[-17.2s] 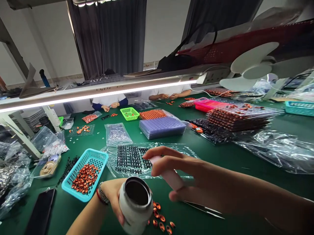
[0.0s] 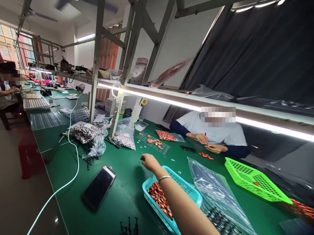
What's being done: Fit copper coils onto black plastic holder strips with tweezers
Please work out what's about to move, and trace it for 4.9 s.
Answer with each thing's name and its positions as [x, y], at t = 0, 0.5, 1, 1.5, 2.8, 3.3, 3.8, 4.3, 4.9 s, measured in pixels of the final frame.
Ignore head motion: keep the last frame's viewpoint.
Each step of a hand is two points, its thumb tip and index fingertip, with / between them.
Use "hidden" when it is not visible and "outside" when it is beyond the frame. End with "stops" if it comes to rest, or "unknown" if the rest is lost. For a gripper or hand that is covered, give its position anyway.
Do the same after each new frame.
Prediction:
right hand: [137, 160]/[139, 157] [135, 164]/[136, 161] [179, 179]/[179, 176] outside outside outside outside outside outside

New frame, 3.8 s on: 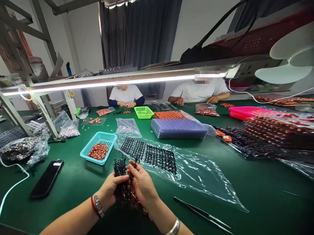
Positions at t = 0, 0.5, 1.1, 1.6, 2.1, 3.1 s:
right hand: [131, 162]/[131, 162] [129, 161]/[130, 164] [129, 159]/[129, 163] [133, 159]/[133, 165] [128, 161]/[129, 167] [130, 165]/[130, 170]

